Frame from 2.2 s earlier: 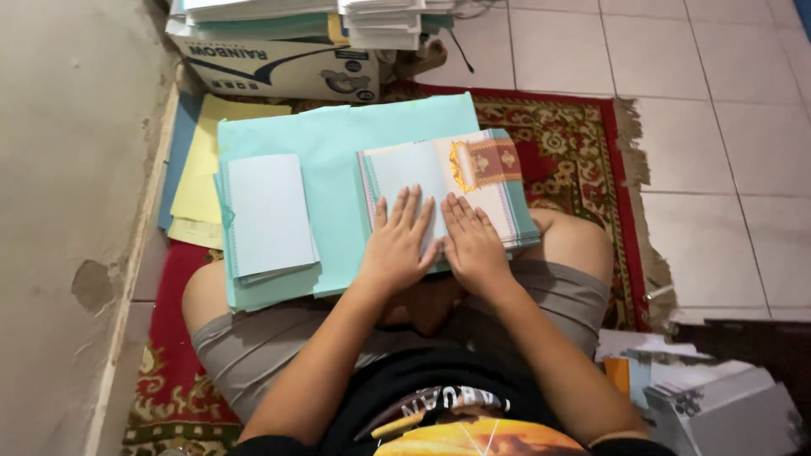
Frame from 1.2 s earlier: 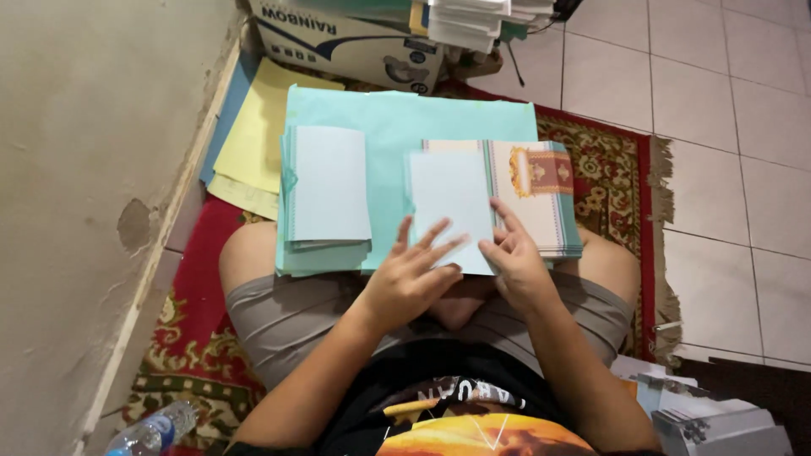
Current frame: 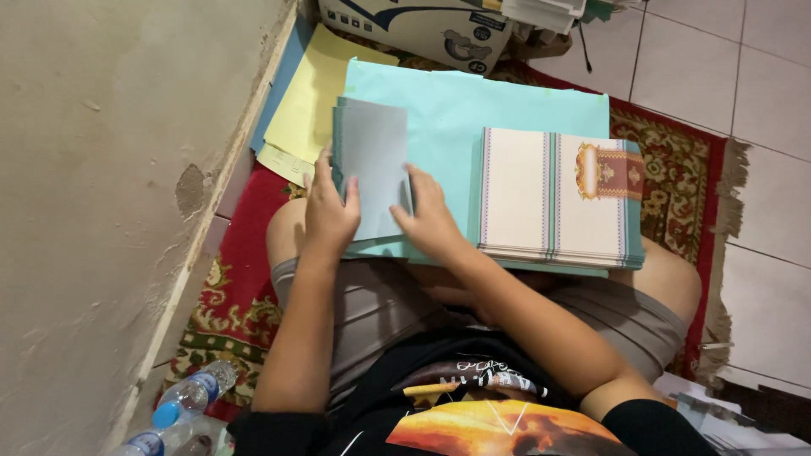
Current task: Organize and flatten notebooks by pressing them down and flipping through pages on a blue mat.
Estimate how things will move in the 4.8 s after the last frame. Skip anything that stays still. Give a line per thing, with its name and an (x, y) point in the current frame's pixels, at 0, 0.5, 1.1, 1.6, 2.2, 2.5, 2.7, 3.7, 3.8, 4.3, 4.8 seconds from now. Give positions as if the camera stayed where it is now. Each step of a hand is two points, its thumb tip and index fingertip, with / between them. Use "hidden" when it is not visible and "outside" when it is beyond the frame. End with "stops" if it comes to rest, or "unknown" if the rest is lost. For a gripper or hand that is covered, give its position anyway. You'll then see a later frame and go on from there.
folding invitation card with teal trim: (374, 168) hidden hidden hidden (391, 156) stops
stack of folded pale blue cards: (373, 171) (420, 205) (422, 190) (436, 197) (390, 157) (388, 163) stops
folding invitation card with teal trim: (560, 194) (560, 194) (560, 194) (560, 194) (560, 194) (560, 194) (560, 194) (519, 184) (513, 188) (503, 193) (509, 195)
left hand: (354, 181)/(329, 147) (404, 203)/(392, 187) (403, 186)/(393, 186) (406, 198)/(407, 200) (367, 171)/(345, 146) (363, 178)/(363, 141) (362, 180)/(365, 141) (575, 221)/(594, 202) (578, 225)/(593, 204) (593, 226)/(598, 211) (594, 221)/(642, 189)
right hand: (393, 208)/(405, 168) (445, 207)/(446, 182) (428, 195)/(431, 214) (436, 191)/(423, 199) (405, 184)/(405, 168) (400, 183)/(404, 170) (423, 193)/(438, 149) (625, 244)/(653, 227) (624, 244)/(644, 234) (648, 241)/(659, 222) (639, 239)/(668, 209)

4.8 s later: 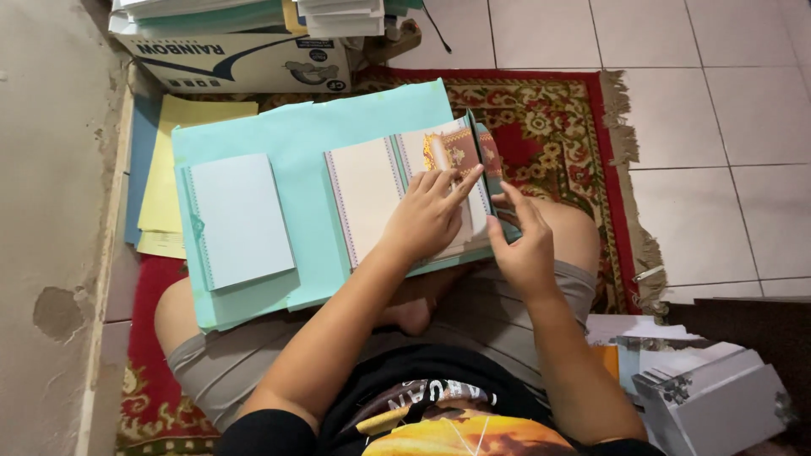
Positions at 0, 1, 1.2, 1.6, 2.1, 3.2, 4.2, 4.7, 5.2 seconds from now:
left hand: (457, 210)/(481, 169) (470, 207)/(466, 170) (471, 211)/(469, 172) (470, 212)/(463, 169) (465, 206)/(456, 166) (462, 205)/(454, 164) (465, 184)/(459, 149) (456, 189)/(454, 160) (396, 184)/(392, 177)
right hand: (492, 218)/(503, 182) (492, 205)/(474, 171) (484, 173)/(473, 139) (483, 189)/(472, 151) (484, 193)/(467, 157) (490, 211)/(475, 172) (486, 215)/(474, 174) (476, 211)/(489, 176) (418, 250)/(416, 233)

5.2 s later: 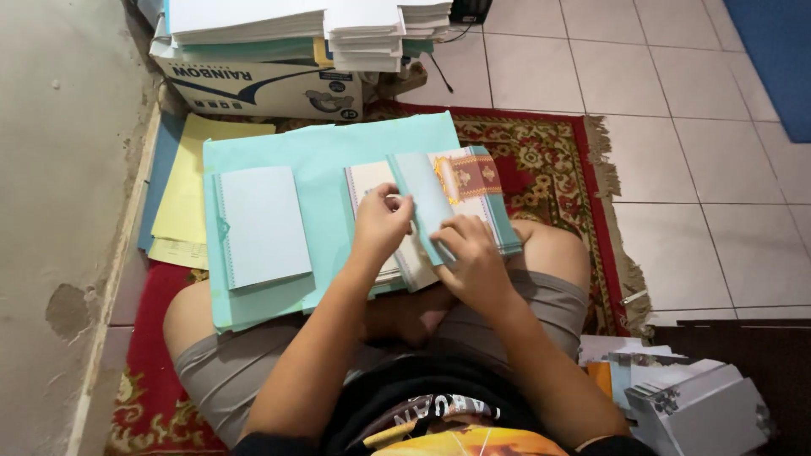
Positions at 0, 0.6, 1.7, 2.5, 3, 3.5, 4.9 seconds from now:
folding invitation card with teal trim: (419, 215) (410, 218) (417, 218) (419, 216) (417, 214) (422, 215) (273, 209)
left hand: (412, 199)/(407, 194) (427, 197)/(417, 168) (421, 197)/(399, 167) (420, 195)/(400, 167) (420, 248)/(396, 216) (407, 198)/(379, 170) (257, 273)/(269, 253)
right hand: (433, 258)/(433, 241) (437, 243)/(436, 208) (432, 211)/(430, 177) (436, 224)/(434, 188) (418, 190)/(416, 157) (440, 239)/(442, 200) (310, 228)/(326, 171)

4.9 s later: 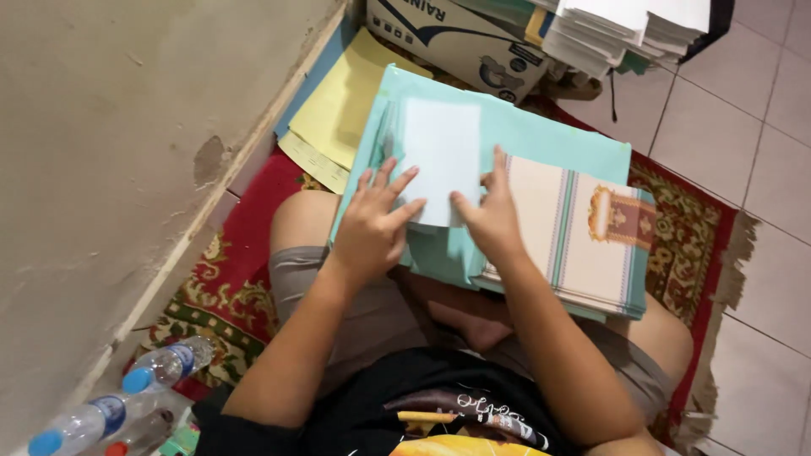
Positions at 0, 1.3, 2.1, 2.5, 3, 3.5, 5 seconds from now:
folding invitation card with teal trim: (438, 162) (418, 174) stops
folding invitation card with teal trim: (566, 234) (566, 234) (546, 243) (554, 240) (551, 244) (545, 242) (535, 243)
left hand: (404, 216)/(425, 203) (519, 174)/(525, 152) (584, 204)/(582, 192) (594, 262)/(602, 235) (602, 266)/(626, 254) (608, 262)/(662, 245) (611, 265)/(619, 226)
right hand: (455, 195)/(498, 149) (445, 320)/(450, 315) (592, 320)/(650, 270) (636, 308)/(651, 287) (629, 304)/(640, 285) (617, 304)/(632, 285) (608, 308)/(618, 268)

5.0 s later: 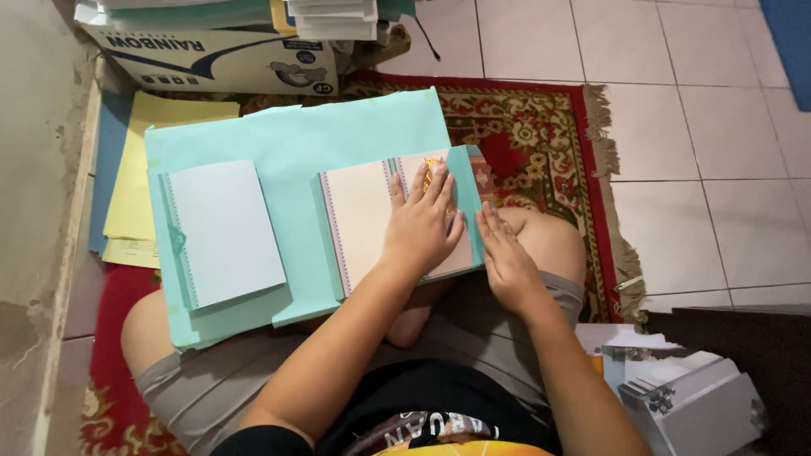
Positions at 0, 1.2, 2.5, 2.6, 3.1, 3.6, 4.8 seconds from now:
left hand: (460, 216)/(451, 176) (458, 214)/(451, 176) (457, 211)/(449, 176) (456, 210)/(450, 176) (455, 211)/(448, 176) (469, 217)/(450, 174) (456, 219)/(460, 193)
right hand: (486, 252)/(474, 212) (468, 185)/(461, 150) (471, 226)/(469, 187) (476, 245)/(474, 205) (457, 170)/(454, 136) (479, 249)/(475, 210) (464, 226)/(481, 185)

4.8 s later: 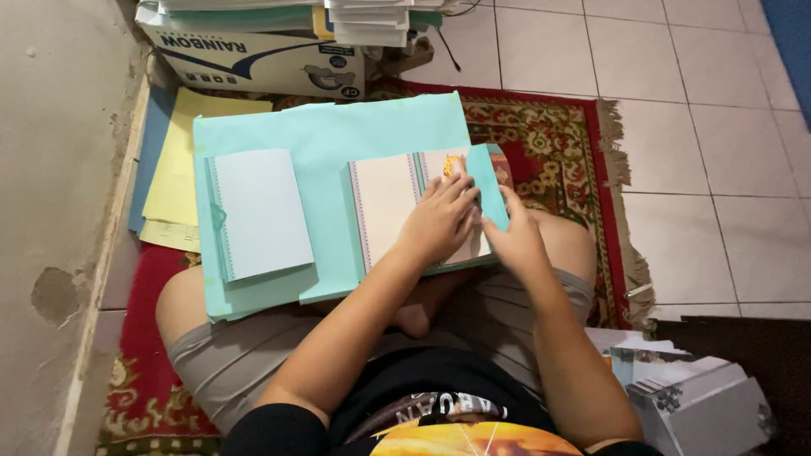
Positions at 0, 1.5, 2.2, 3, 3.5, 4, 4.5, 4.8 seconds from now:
left hand: (473, 213)/(479, 189) (435, 201)/(424, 164) (424, 194)/(406, 161) (424, 194)/(403, 160) (422, 194)/(403, 160) (420, 194)/(402, 159) (420, 195)/(401, 161) (425, 233)/(404, 196)
right hand: (481, 221)/(498, 184) (447, 226)/(440, 191) (442, 245)/(446, 204) (440, 242)/(445, 203) (438, 224)/(441, 185) (427, 194)/(433, 157) (431, 209)/(441, 174) (430, 212)/(440, 175)

